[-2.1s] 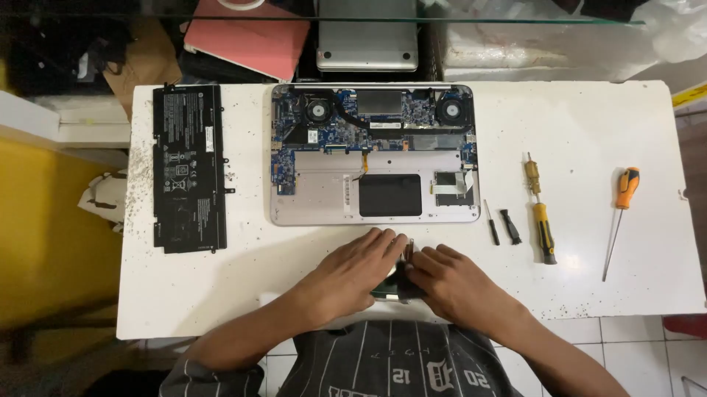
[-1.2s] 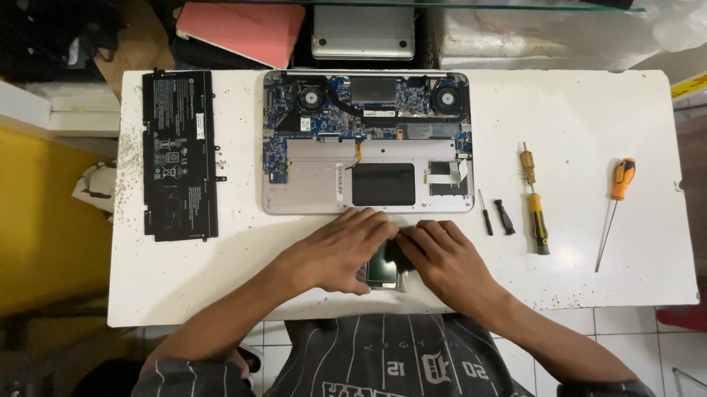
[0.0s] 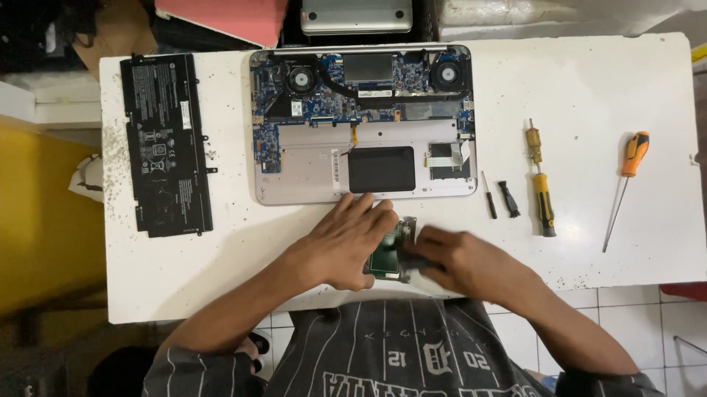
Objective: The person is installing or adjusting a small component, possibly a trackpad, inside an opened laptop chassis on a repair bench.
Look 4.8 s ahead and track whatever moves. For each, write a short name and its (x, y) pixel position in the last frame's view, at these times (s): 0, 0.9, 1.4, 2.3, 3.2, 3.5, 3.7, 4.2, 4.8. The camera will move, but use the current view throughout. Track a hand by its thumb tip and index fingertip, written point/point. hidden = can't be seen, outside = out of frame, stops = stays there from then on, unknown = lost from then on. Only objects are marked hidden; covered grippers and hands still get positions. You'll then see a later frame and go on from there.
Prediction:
dark gray cleaning cloth: (413, 257) (408, 236) (413, 274) (401, 228) (412, 258) (409, 249) (403, 236) (410, 278) (414, 282)
left hand: (364, 278)/(390, 232) (368, 280)/(382, 238) (366, 284)/(387, 234) (368, 281)/(380, 205) (377, 281)/(375, 221) (376, 279)/(374, 223) (373, 280)/(376, 216) (374, 277)/(376, 215) (380, 280)/(375, 217)
right hand: (421, 272)/(409, 255) (415, 250)/(403, 223) (427, 292)/(413, 289) (416, 241)/(397, 219) (421, 276)/(406, 242) (413, 262)/(409, 229) (412, 245)/(400, 220) (424, 289)/(412, 267) (425, 299)/(404, 271)

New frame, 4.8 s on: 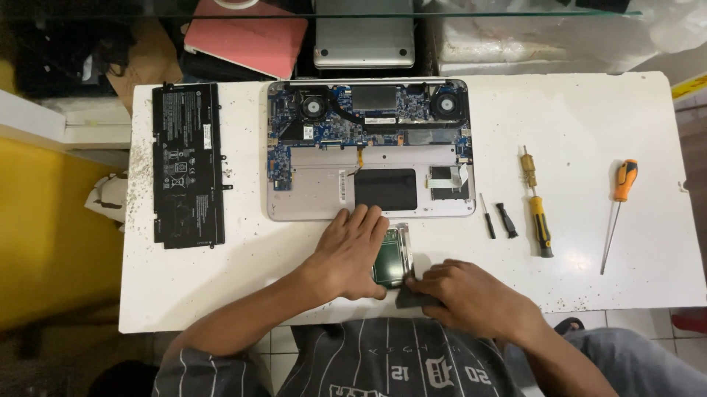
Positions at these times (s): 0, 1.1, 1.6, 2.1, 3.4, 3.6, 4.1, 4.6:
green trackpad board with metal frame: (390, 258) (388, 262) (388, 261) (387, 262) (388, 262) (387, 264) (389, 265) (385, 271)
dark gray cleaning cloth: (414, 296) (411, 278) (411, 290) (407, 274) (413, 309) (406, 247) (403, 262) (407, 253)
left hand: (382, 293)/(378, 233) (379, 299)/(378, 238) (381, 298)/(377, 237) (382, 300)/(376, 240) (380, 301)/(375, 237) (380, 300)/(376, 240) (377, 302)/(375, 243) (369, 305)/(378, 242)
right hand: (425, 312)/(405, 285) (422, 289)/(404, 274) (420, 303)/(400, 285) (409, 286)/(392, 262) (427, 321)/(425, 317) (411, 265)/(402, 230) (419, 281)/(410, 260) (422, 265)/(410, 248)

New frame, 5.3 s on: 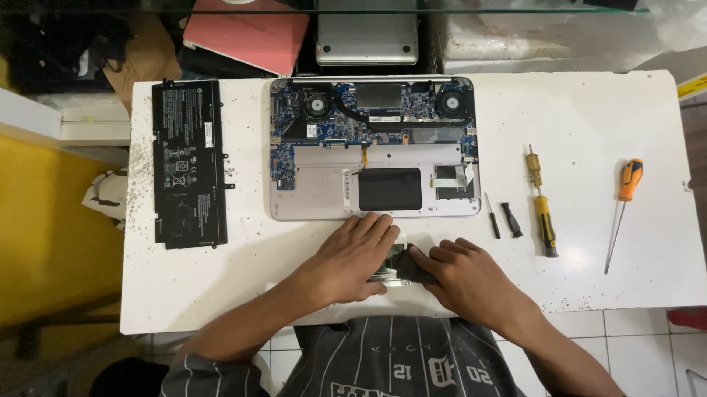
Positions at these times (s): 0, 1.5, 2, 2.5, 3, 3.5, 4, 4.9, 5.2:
dark gray cleaning cloth: (413, 267) (411, 270) (413, 259) (414, 253) (413, 251) (413, 264) (414, 277) stops
left hand: (381, 291)/(393, 234) (380, 280)/(387, 241) (385, 282)/(390, 241) (392, 281)/(393, 239) (385, 280)/(392, 239) (386, 280)/(392, 238) (399, 284)/(394, 241) (404, 285)/(395, 241) (390, 283)/(387, 242)
right hand: (427, 278)/(416, 256) (424, 277)/(415, 265) (427, 266)/(416, 255) (427, 262)/(415, 246) (425, 259)/(413, 245) (425, 265)/(422, 264) (428, 281)/(425, 277) (426, 282)/(412, 275) (428, 285)/(414, 273)

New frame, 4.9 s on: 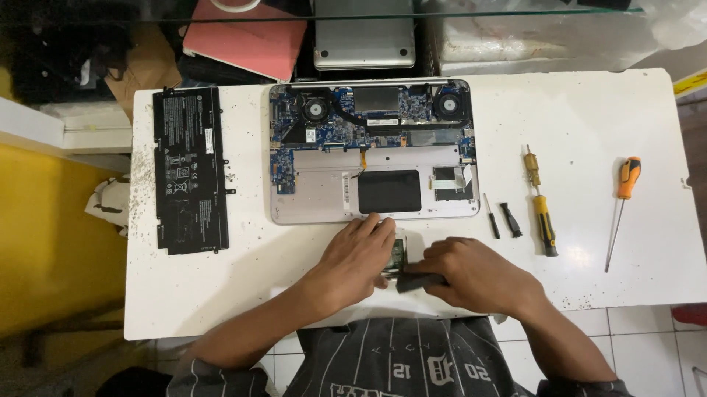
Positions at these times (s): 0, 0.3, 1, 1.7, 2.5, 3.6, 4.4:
dark gray cleaning cloth: (415, 281) (416, 283) (414, 288) (424, 290) (410, 298) (418, 301) (405, 293)
left hand: (406, 289)/(396, 245) (392, 288)/(389, 246) (382, 282)/(385, 243) (394, 289)/(387, 251) (381, 280)/(385, 248) (387, 283)/(386, 249) (377, 275)/(386, 245)
right hand: (428, 286)/(414, 279) (430, 289)/(416, 277) (427, 299)/(403, 274) (415, 291)/(413, 286) (406, 297)/(401, 291) (414, 299)/(417, 292) (401, 298)/(399, 289)

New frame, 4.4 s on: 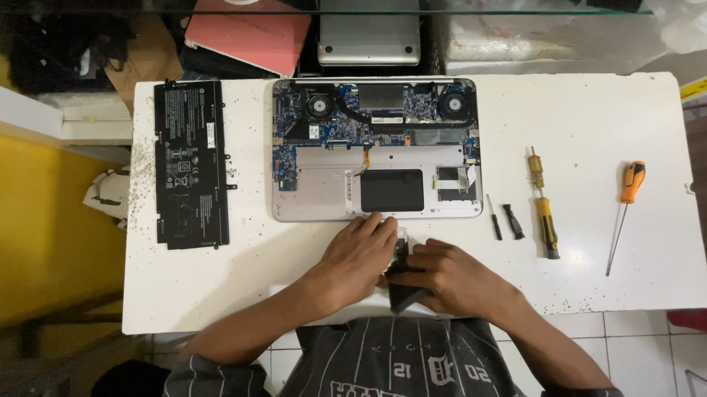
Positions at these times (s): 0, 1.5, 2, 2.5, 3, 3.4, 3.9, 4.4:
green trackpad board with metal frame: (399, 253) (395, 257) (392, 267) (395, 255) (395, 269) (393, 260) (392, 264) (391, 273)
dark gray cleaning cloth: (404, 292) (419, 266) (412, 257) (416, 267) (412, 252) (413, 256) (412, 251) (398, 254)
left hand: (376, 273)/(386, 244) (399, 285)/(393, 245) (389, 285)/(392, 243) (381, 283)/(391, 241) (384, 282)/(392, 241) (386, 283)/(392, 240) (377, 288)/(385, 236) (378, 286)/(380, 235)
right hand: (400, 297)/(398, 287) (411, 266)/(408, 260) (411, 261)/(404, 249) (424, 274)/(412, 258) (421, 263)/(414, 247) (421, 263)/(412, 249) (418, 258)/(412, 241) (400, 251)/(398, 245)

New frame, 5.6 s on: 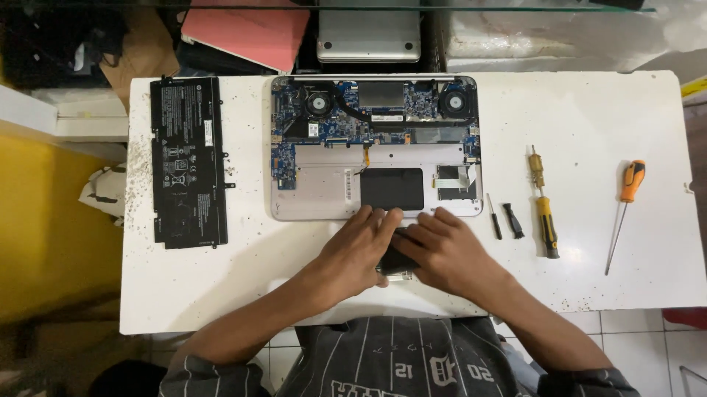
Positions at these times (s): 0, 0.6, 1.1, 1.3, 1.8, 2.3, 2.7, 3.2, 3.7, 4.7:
green trackpad board with metal frame: (393, 271) (394, 278) (393, 256) (387, 254) (384, 258) (391, 253) (388, 256) (388, 277) (394, 274) (409, 279)
dark gray cleaning cloth: (398, 255) (398, 261) (434, 247) (419, 247) (408, 255) (429, 247) (422, 258) (442, 257) (450, 245) (469, 255)
left hand: (377, 282)/(399, 220) (378, 286)/(398, 222) (376, 286)/(398, 218) (375, 281)/(391, 222) (380, 282)/(388, 233) (376, 282)/(388, 229) (376, 283)/(385, 234) (391, 287)/(397, 211) (366, 304)/(401, 238) (381, 317)/(400, 246)
right hand: (407, 254)/(397, 247) (405, 256)/(398, 251) (449, 246)/(427, 237) (437, 248)/(415, 236) (418, 252)/(400, 245) (439, 246)/(420, 237) (436, 259)/(414, 246) (451, 264)/(430, 246) (453, 252)/(434, 230) (463, 262)/(450, 258)

